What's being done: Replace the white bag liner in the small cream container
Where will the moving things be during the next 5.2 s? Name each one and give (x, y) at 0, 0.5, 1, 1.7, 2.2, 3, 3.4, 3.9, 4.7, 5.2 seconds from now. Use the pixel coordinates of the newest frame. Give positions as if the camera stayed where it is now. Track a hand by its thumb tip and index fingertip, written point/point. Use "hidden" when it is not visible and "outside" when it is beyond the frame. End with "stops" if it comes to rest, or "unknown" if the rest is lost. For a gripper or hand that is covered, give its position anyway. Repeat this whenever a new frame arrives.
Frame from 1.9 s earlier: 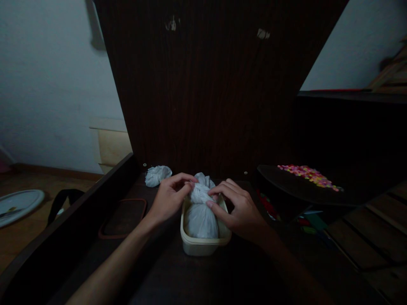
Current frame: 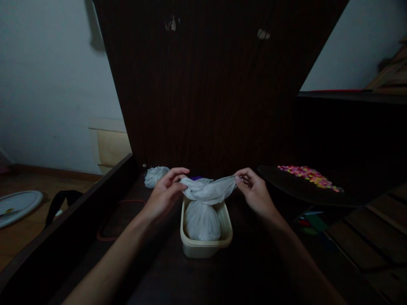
white plastic bag liner: (203, 209) (204, 208) (206, 204) (205, 210) (204, 207) (214, 182) (208, 188) (204, 215) (193, 191) (209, 172)
left hand: (188, 185)/(189, 172) (190, 179)/(192, 170) (184, 178)/(182, 171) (188, 182)/(190, 179) (180, 185)/(183, 180) (197, 187)/(201, 178) (197, 174)/(187, 159) (177, 185)/(181, 179) (177, 171)/(188, 168) (201, 179)/(188, 135)
right hand: (232, 176)/(236, 178) (227, 179)/(224, 169) (238, 177)/(236, 177) (212, 196)/(208, 176) (229, 178)/(227, 177) (249, 137)/(239, 133) (246, 154)/(238, 148) (189, 196)/(200, 189) (215, 205)/(203, 173) (210, 179)/(202, 174)

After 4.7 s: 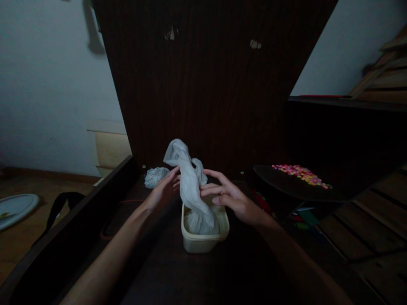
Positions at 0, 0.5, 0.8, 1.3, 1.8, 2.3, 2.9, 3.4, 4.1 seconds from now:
white plastic bag liner: (193, 190) (207, 172) (207, 179) (213, 170) (203, 167) (208, 183) (198, 191) (196, 203) (202, 193)
left hand: (177, 172)/(187, 168) (200, 178)/(187, 138) (195, 166)/(185, 151) (194, 162)/(189, 142) (171, 127)/(165, 119) (168, 142)/(152, 121) (158, 206)/(130, 210) (190, 194)/(185, 193) (199, 206)/(184, 213)
right hand: (213, 202)/(201, 173) (208, 178)/(200, 173) (208, 172)/(210, 158) (224, 160)/(220, 147) (221, 152)/(224, 148) (249, 202)/(260, 188) (235, 174)/(237, 176) (216, 187)/(195, 176) (215, 179)/(209, 172)

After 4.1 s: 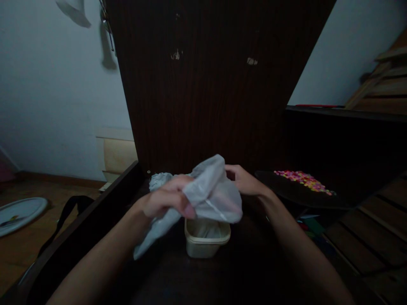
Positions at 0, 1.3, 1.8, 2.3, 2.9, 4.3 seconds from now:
white plastic bag liner: (205, 197) (209, 239) (199, 231) (201, 228) (200, 238) (204, 244)
left hand: (202, 207)/(189, 214) (194, 257)/(203, 264) (175, 260)/(184, 264) (177, 213)/(183, 207) (186, 202)/(186, 205) (189, 198)/(195, 203)
right hand: (217, 184)/(212, 177) (226, 210)/(226, 211) (228, 216)/(228, 216) (229, 221)/(238, 232) (228, 261)/(225, 267) (226, 216)/(223, 219)

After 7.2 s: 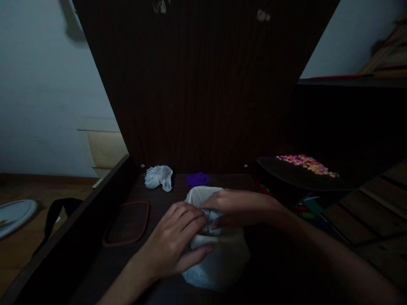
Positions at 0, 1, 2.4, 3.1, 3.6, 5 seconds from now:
white plastic bag liner: (213, 247) (205, 233) (211, 229) (213, 228) (214, 227) (210, 230)
small cream container: (210, 237) (210, 237) (213, 229) (216, 229) (216, 226) (211, 229)
left hand: (210, 248)/(212, 224) (174, 226)/(179, 209) (173, 235)/(193, 218) (194, 234)/(213, 233) (196, 235)/(197, 231) (204, 252)/(203, 206)
right hand: (213, 229)/(210, 223) (244, 239)/(246, 244) (239, 201)/(240, 210) (239, 210)/(235, 215) (244, 207)/(241, 204) (218, 259)/(216, 205)

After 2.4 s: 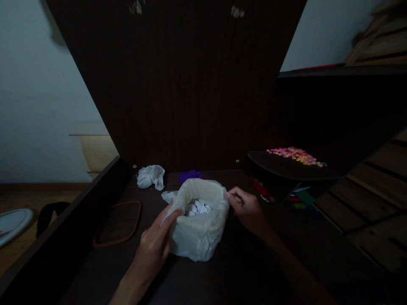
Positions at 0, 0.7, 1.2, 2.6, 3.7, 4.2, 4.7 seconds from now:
white plastic bag liner: (198, 222) (199, 221) (199, 219) (200, 225) (200, 226) (204, 218) (208, 214)
small cream container: (200, 222) (200, 220) (200, 217) (200, 222) (200, 222) (202, 217) (207, 214)
left hand: (162, 230)/(180, 212) (180, 228)/(197, 225) (182, 228)/(182, 224) (194, 246)/(193, 202) (174, 249)/(188, 219) (183, 229)/(192, 221) (173, 205)/(184, 194)
right hand: (226, 194)/(228, 203) (225, 202)/(221, 207) (229, 198)/(227, 196) (207, 252)/(207, 200) (228, 254)/(219, 212) (228, 214)/(222, 207) (244, 199)/(224, 189)

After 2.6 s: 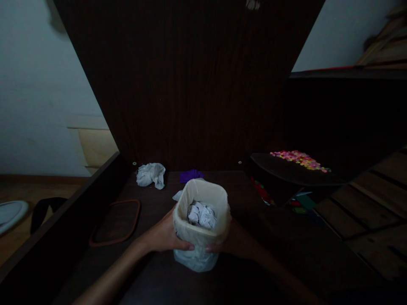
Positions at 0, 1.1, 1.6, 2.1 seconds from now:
white plastic bag liner: (200, 227) (200, 228) (204, 220) (210, 217)
small cream container: (201, 225) (201, 225) (203, 220) (208, 217)
left hand: (194, 249)/(194, 203) (173, 251)/(188, 220) (184, 231)/(192, 223) (174, 206)/(185, 195)
right hand: (208, 256)/(208, 202) (228, 257)/(220, 214) (230, 217)/(223, 210) (247, 203)/(227, 191)

